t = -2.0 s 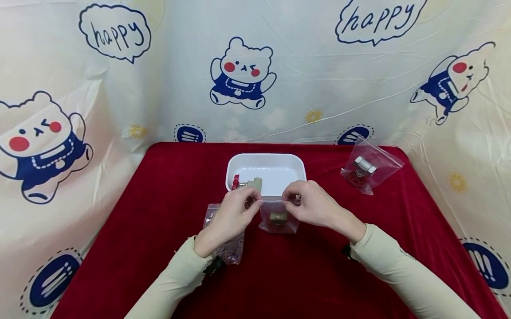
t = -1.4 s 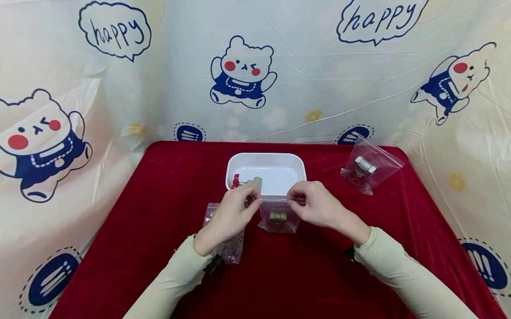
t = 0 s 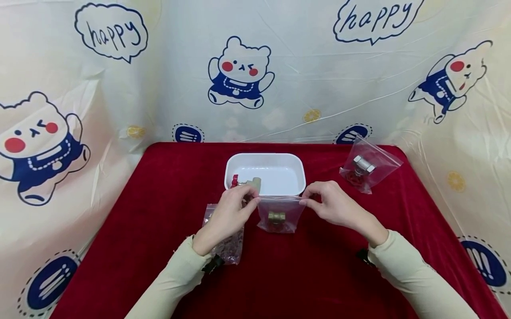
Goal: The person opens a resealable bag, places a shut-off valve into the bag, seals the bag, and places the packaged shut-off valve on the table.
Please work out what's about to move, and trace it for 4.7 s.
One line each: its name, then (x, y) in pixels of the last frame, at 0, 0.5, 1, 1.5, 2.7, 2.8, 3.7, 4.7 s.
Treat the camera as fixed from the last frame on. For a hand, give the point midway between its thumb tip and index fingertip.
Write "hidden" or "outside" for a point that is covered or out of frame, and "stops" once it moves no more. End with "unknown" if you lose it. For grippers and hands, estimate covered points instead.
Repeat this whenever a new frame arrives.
clear resealable bag with brass valve: (278, 214) (278, 215) (277, 215) (277, 215) (294, 208) (296, 207) (315, 199) (336, 182)
right hand: (294, 204) (281, 203) (274, 204) (276, 203) (292, 197) (293, 196) (314, 187) (339, 172)

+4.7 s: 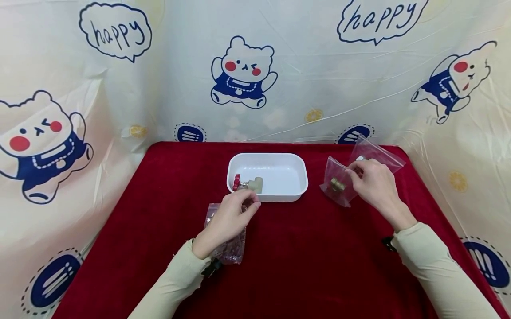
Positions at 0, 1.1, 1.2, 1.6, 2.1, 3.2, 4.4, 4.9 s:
clear resealable bag with brass valve: (339, 183) (349, 178) (349, 179) (348, 179) (349, 179) (353, 179) stops
empty clear resealable bag: (225, 234) (225, 234) (225, 234) (225, 234) (225, 234) (224, 234) (236, 233) (251, 234)
left hand: (252, 205) (250, 206) (250, 206) (250, 206) (249, 206) (223, 218) (222, 227) (236, 231)
right hand: (342, 172) (354, 167) (354, 166) (352, 167) (348, 168) (303, 216) (298, 233) (296, 233)

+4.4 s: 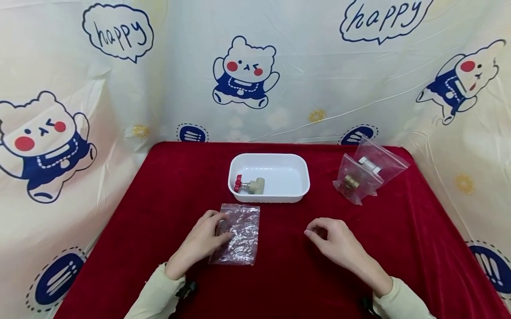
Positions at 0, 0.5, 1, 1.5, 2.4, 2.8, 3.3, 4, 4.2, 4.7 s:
empty clear resealable bag: (236, 234) (252, 235) (263, 235) (272, 235) (279, 242) (279, 243) (280, 240) (283, 231) (282, 233) (282, 228)
left hand: (223, 228) (237, 232) (248, 235) (258, 239) (266, 250) (266, 251) (267, 227) (277, 213) stops
right hand: (299, 235) (297, 235) (295, 230) (290, 218) (286, 218) (285, 220) (288, 212) (284, 211) (281, 215) (273, 221)

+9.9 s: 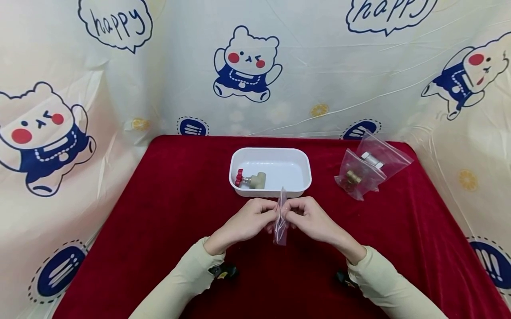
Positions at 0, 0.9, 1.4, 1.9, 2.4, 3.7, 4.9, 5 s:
left hand: (269, 220) (271, 213) (272, 211) (267, 212) (258, 211) (270, 212) (279, 211) (279, 212)
right hand: (276, 218) (278, 214) (280, 212) (280, 214) (287, 207) (277, 223) (289, 225) (286, 226)

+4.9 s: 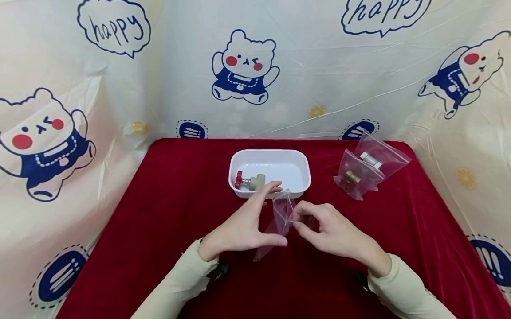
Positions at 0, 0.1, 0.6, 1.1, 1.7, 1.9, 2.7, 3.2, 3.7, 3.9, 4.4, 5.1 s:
empty clear resealable bag: (278, 222) (276, 221) (281, 219) (283, 216) (279, 220) (279, 221) (277, 222) (274, 220) (276, 217) (276, 216) (272, 214) (268, 212)
left hand: (277, 211) (278, 212) (283, 216) (279, 215) (271, 221) (280, 224) (279, 222) (275, 219) (276, 217) (278, 216) (274, 215) (268, 211)
right hand: (288, 226) (285, 226) (281, 218) (271, 218) (284, 236) (277, 235) (275, 243) (267, 239) (266, 238) (267, 237) (267, 234) (277, 200)

